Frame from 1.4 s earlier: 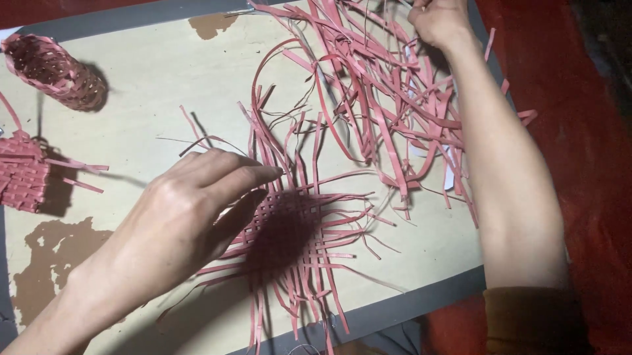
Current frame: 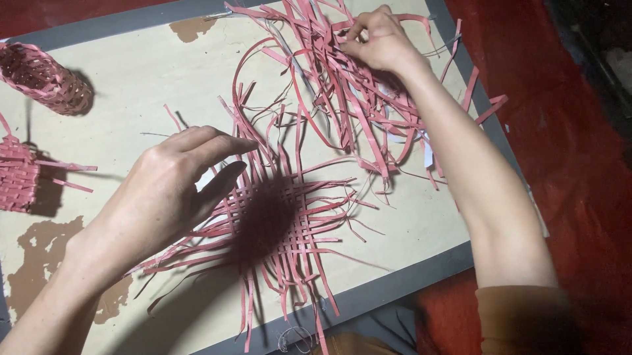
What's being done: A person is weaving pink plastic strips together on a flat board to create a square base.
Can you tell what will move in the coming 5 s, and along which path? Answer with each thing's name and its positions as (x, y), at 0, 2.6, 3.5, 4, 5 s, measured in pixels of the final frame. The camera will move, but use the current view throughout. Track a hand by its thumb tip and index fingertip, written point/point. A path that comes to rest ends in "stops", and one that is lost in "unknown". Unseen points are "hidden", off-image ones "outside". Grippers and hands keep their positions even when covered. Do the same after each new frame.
single pink plastic strip: hidden hidden hidden (48, 78) (146, 178)
pile of loose pink strips: (363, 84) hidden (375, 108) (375, 102) (389, 132)

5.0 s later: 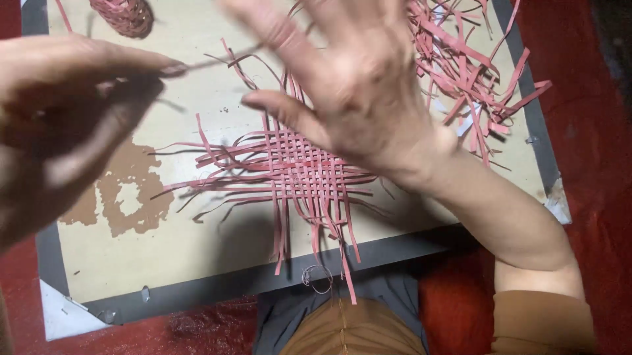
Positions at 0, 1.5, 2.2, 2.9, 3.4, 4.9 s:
single pink plastic strip: (232, 57) (343, 126) (357, 122) (361, 116) (359, 122) (329, 105)
left hand: (126, 77)/(139, 58) (274, 177)/(274, 133) (314, 181)/(313, 127) (315, 181)/(314, 131) (314, 180)/(311, 130) (296, 170)/(287, 132)
right hand: (234, 104)/(233, 44) (353, 171)/(356, 145) (333, 174)/(340, 138) (332, 172)/(334, 135) (332, 170)/(336, 137) (332, 169)/(331, 127)

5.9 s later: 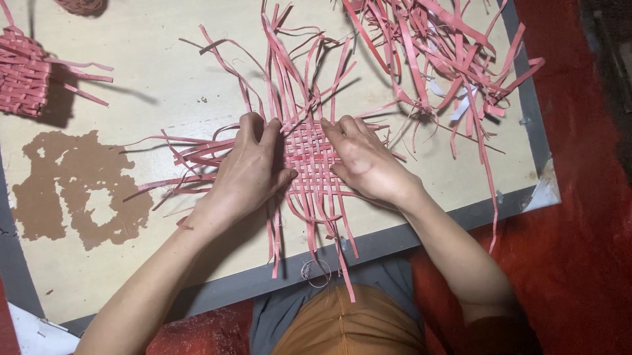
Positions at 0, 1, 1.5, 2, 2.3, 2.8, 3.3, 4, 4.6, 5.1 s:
single pink plastic strip: (320, 99) (322, 99) (324, 98) (325, 102) (326, 104) (326, 99) (327, 103) (358, 111) (332, 89) (273, 106)
left hand: (292, 177)/(274, 127) (292, 177)/(275, 126) (295, 177)/(276, 126) (300, 201)/(274, 122) (298, 198)/(275, 123) (297, 196)/(276, 125) (299, 198)/(274, 125) (300, 153)/(299, 163) (253, 96)/(261, 94) (260, 105)/(258, 115)
right hand: (337, 172)/(323, 126) (335, 167)/(330, 124) (338, 200)/(326, 122) (340, 198)/(326, 124) (340, 196)/(325, 123) (341, 193)/(328, 123) (341, 194)/(329, 122) (329, 131)/(316, 121) (361, 89)/(348, 93) (277, 109)/(270, 87)

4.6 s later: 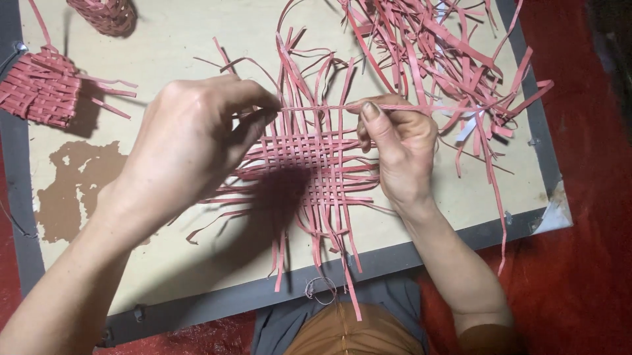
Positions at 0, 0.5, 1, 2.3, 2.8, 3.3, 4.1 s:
single pink plastic strip: (341, 106) (285, 121) (290, 117) (277, 122) (274, 130) stops
left hand: (267, 111)/(274, 109) (273, 120)/(271, 129) (226, 98)/(211, 133) (238, 105)/(251, 92) (217, 122)/(229, 118) (218, 120)/(225, 117) (250, 158)/(266, 137)
right hand: (368, 107)/(356, 110) (288, 124)/(283, 103) (309, 119)/(307, 117) (285, 121)/(282, 124) (286, 129)/(281, 130) (287, 131)/(285, 132) (285, 128)/(288, 130)

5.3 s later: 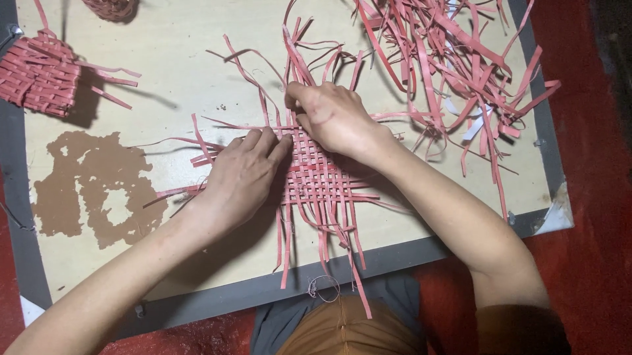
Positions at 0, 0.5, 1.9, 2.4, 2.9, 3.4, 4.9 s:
single pink plastic strip: (294, 127) (289, 126) (300, 138) (290, 133) (301, 117) (310, 117) (295, 127)
left hand: (263, 160)/(287, 138) (269, 165)/(292, 139) (269, 165)/(291, 146) (269, 167)/(293, 139) (260, 169)/(280, 117) (247, 172)/(289, 134) (268, 164)/(277, 126)
right hand: (300, 121)/(288, 108) (300, 91)/(290, 97) (320, 137)/(311, 129) (291, 111)/(293, 113) (303, 92)/(301, 106) (307, 84)/(318, 58) (304, 129)/(305, 126)

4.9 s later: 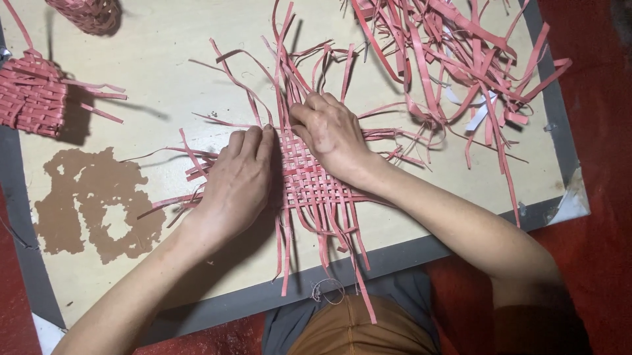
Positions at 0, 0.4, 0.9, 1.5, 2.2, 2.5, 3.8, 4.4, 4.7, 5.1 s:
single pink plastic strip: (286, 129) (285, 130) (285, 131) (289, 133) (287, 131) (287, 132) (304, 131) (302, 133) (302, 128) (302, 126)
left hand: (261, 169)/(268, 130) (266, 171)/(266, 128) (266, 169)/(266, 135) (264, 170)/(266, 143) (263, 169)/(265, 145) (266, 169)/(265, 147) (298, 237)/(321, 189) (271, 175)/(281, 124) (272, 171)/(288, 126) (278, 158)/(290, 119)
right hand: (296, 130)/(297, 128) (297, 131)/(298, 127) (298, 131)/(297, 126) (303, 147)/(296, 128) (305, 146)/(300, 136) (303, 146)/(298, 136) (336, 133)/(328, 131) (326, 133)/(323, 133) (319, 115)/(317, 122) (307, 100)/(302, 108)

